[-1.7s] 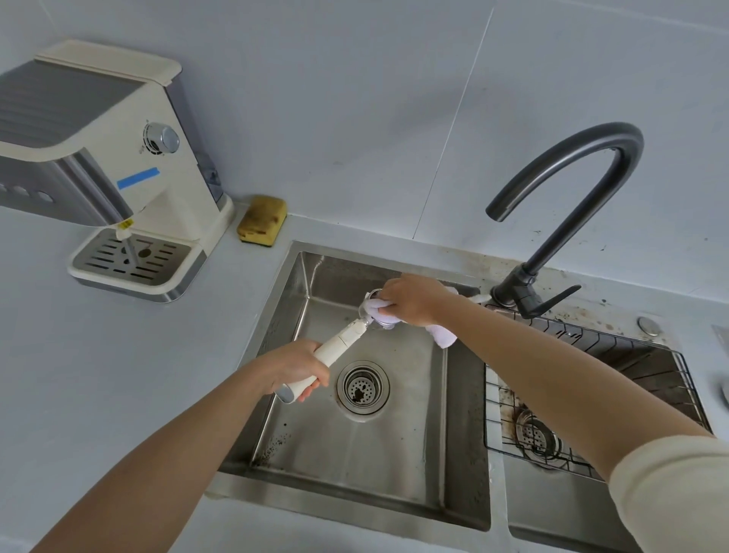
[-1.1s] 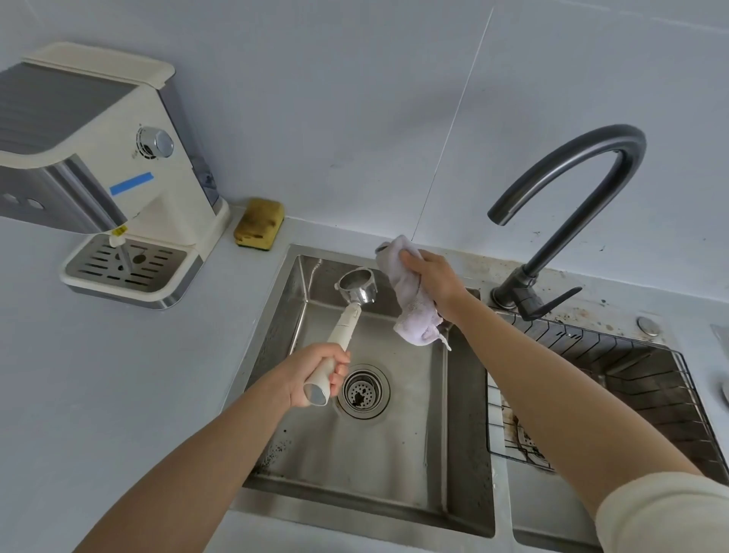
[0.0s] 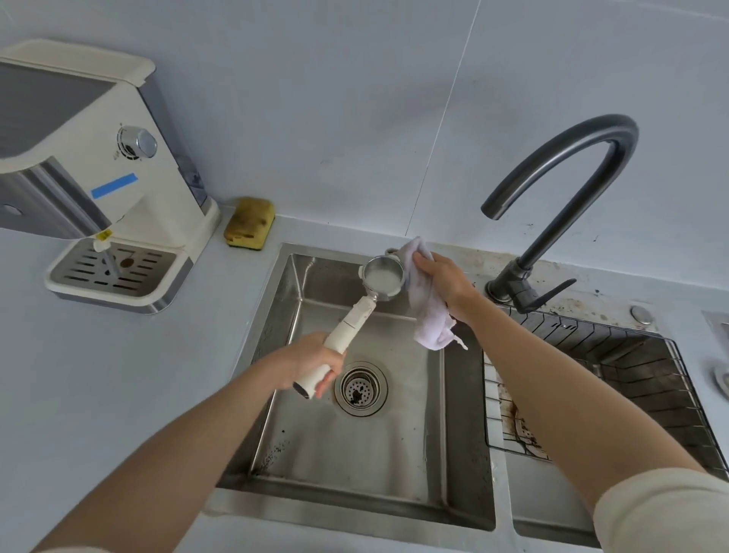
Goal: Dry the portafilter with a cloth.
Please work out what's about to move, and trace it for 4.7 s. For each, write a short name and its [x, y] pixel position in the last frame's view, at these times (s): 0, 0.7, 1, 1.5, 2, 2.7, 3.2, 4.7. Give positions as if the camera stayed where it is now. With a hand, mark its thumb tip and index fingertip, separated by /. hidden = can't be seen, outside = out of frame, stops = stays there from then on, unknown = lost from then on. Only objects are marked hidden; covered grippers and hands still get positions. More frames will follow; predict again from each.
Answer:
cream-handled portafilter: [351, 324] [348, 322] [352, 338] [362, 312] [379, 317] [394, 320] [398, 308] [340, 294]
lilac cloth: [427, 298] [419, 312] [423, 301] [387, 287] [376, 294] [389, 305] [396, 297] [347, 335]
left hand: [340, 376]/[340, 365] [312, 337]/[319, 323] [329, 367]/[333, 354] [374, 347]/[367, 342] [393, 354]/[393, 349] [403, 360]/[399, 355] [384, 307]/[379, 293] [358, 301]/[357, 317]
right hand: [414, 254]/[400, 264] [389, 293]/[402, 306] [383, 318]/[372, 308] [379, 270]/[375, 253] [374, 283]/[365, 292] [378, 290]/[381, 286] [385, 284]/[392, 279] [333, 345]/[355, 305]

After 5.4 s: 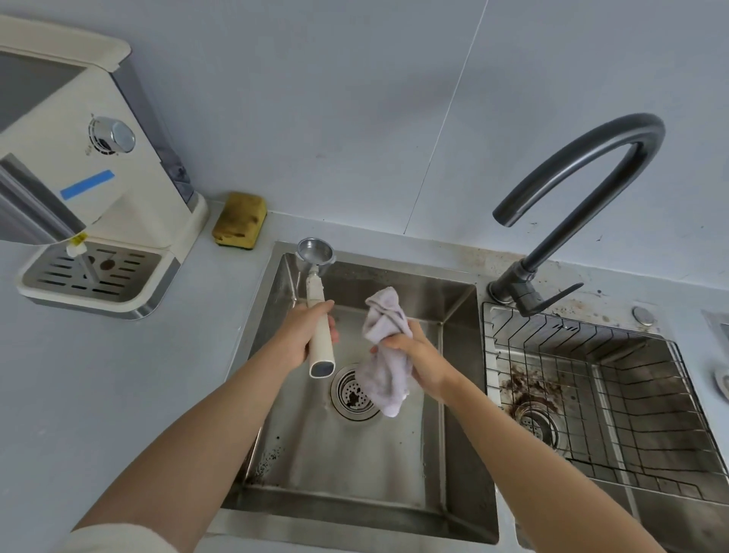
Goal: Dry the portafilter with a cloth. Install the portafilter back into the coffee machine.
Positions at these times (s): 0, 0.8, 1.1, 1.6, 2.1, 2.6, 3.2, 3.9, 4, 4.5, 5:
cream-handled portafilter: [318, 306] [316, 317] [315, 317] [318, 327] [297, 391] [187, 440] outside outside outside outside [8, 240]
lilac cloth: [387, 351] [372, 241] [359, 244] [372, 242] stops
left hand: [335, 305]/[330, 310] [330, 316]/[326, 320] [330, 317]/[325, 321] [335, 343]/[329, 338] [308, 438]/[311, 421] [157, 521]/[164, 486] outside outside outside outside outside
right hand: [377, 342]/[380, 328] [361, 243]/[366, 222] [352, 255]/[361, 220] [339, 304]/[380, 262] [313, 376]/[331, 325] [205, 432]/[238, 383] outside outside outside outside/[17, 105] outside/[17, 117]

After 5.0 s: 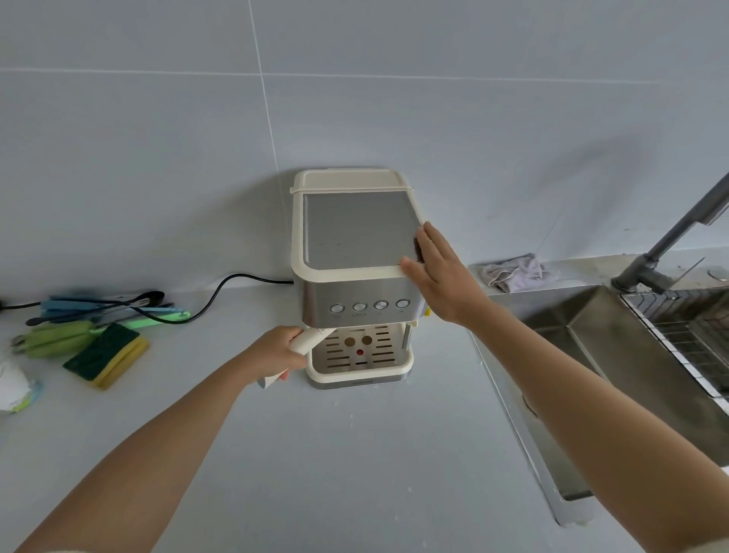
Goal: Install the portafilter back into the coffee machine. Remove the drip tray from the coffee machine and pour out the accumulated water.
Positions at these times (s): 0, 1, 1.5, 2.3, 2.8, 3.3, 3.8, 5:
cream-handled portafilter: [314, 336] [323, 338] [310, 332] [342, 351] [353, 351] [359, 347] stops
left hand: [298, 363]/[303, 355] [308, 368]/[311, 360] [299, 355]/[306, 348] [352, 373]/[349, 361] [365, 375]/[356, 364] [371, 373]/[362, 362] [315, 372]/[316, 361] [341, 385]/[321, 348]
right hand: [403, 259]/[418, 230] [403, 260]/[415, 232] [403, 258]/[415, 236] [381, 275]/[408, 231] [380, 278]/[417, 226] [373, 274]/[413, 236] [438, 319]/[459, 264] [388, 378]/[388, 340]

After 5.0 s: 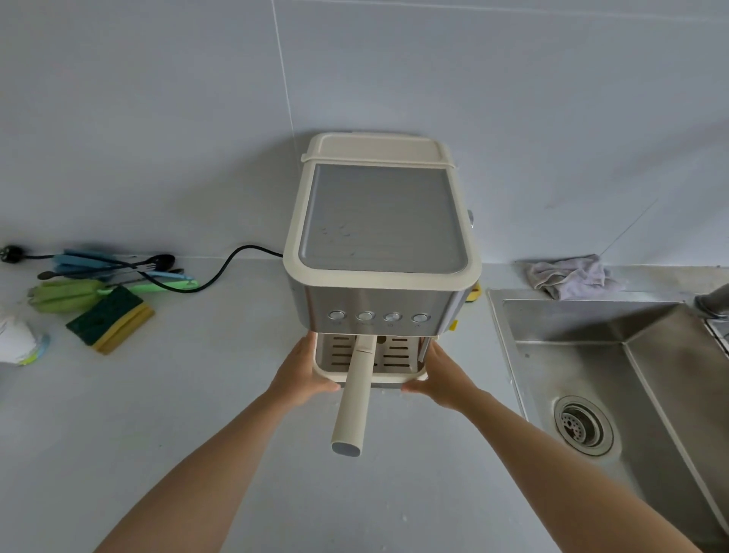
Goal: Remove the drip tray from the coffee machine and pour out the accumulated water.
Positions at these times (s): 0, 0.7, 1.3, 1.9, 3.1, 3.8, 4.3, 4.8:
cream drip tray with red float: [370, 356] [381, 391] [427, 510] outside stops
slotted metal drip grate: [371, 351] [380, 384] [423, 496] outside [485, 552] outside outside outside
left hand: [343, 386]/[328, 340] [353, 429]/[321, 353] outside/[371, 466] outside/[423, 518] outside/[470, 540] outside/[321, 545] outside outside/[301, 540]
right hand: [398, 385]/[405, 340] [415, 427]/[425, 356] outside/[485, 457] outside/[543, 531] outside/[490, 548] outside/[344, 546] outside/[322, 549] outside/[318, 534]

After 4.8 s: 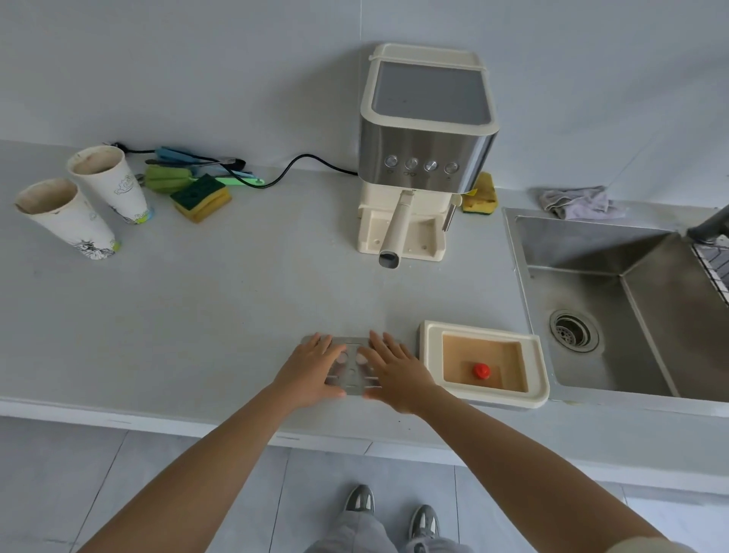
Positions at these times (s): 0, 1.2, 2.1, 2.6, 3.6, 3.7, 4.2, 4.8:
cream drip tray with red float: [483, 364] [483, 365] [591, 304] [664, 287] [668, 278] [668, 278] [662, 278] [654, 294]
left hand: [349, 388]/[346, 343] [461, 409]/[426, 337] [572, 326]/[547, 267] [646, 310]/[625, 253] [668, 277]/[624, 237] [670, 274]/[625, 235] [677, 253]/[631, 223] [659, 254]/[610, 253]
right hand: [360, 386]/[359, 339] [513, 413]/[546, 340] [622, 348]/[657, 299] [704, 320]/[700, 277] [700, 306]/[690, 281] [700, 306]/[686, 285] [697, 299]/[667, 303] [690, 299]/[667, 333]

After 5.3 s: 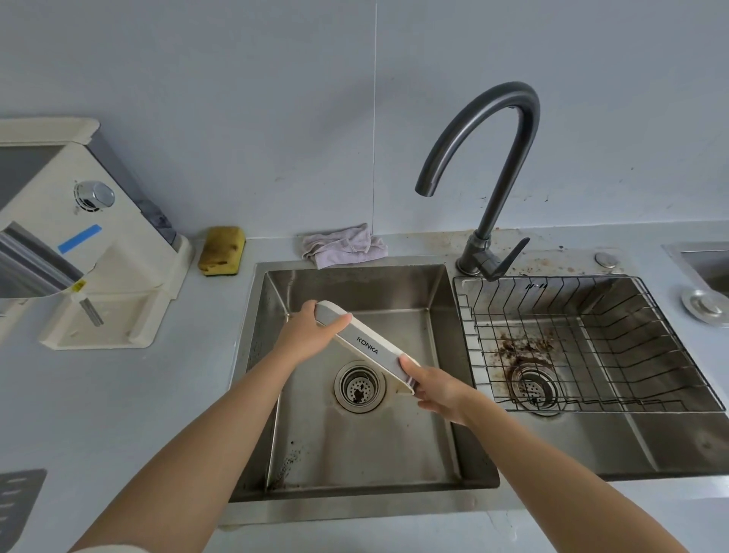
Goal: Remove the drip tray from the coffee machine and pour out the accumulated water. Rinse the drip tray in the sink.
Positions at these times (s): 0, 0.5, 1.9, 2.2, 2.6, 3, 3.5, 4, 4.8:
cream drip tray with red float: [367, 347] [377, 321] [399, 279] [398, 278] [386, 282] [378, 283] [370, 289] [374, 298] [411, 296]
left hand: [348, 313]/[324, 306] [329, 302]/[339, 308] [357, 283]/[362, 275] [356, 283]/[359, 274] [343, 288]/[346, 275] [339, 288]/[340, 277] [327, 296]/[331, 282] [329, 306]/[333, 293] [360, 296]/[371, 295]
right hand: [396, 354]/[395, 375] [406, 359]/[424, 309] [511, 244]/[506, 255] [519, 253]/[514, 254] [513, 252]/[513, 258] [509, 248]/[507, 257] [505, 237]/[490, 259] [426, 297]/[423, 292] [463, 302]/[457, 292]

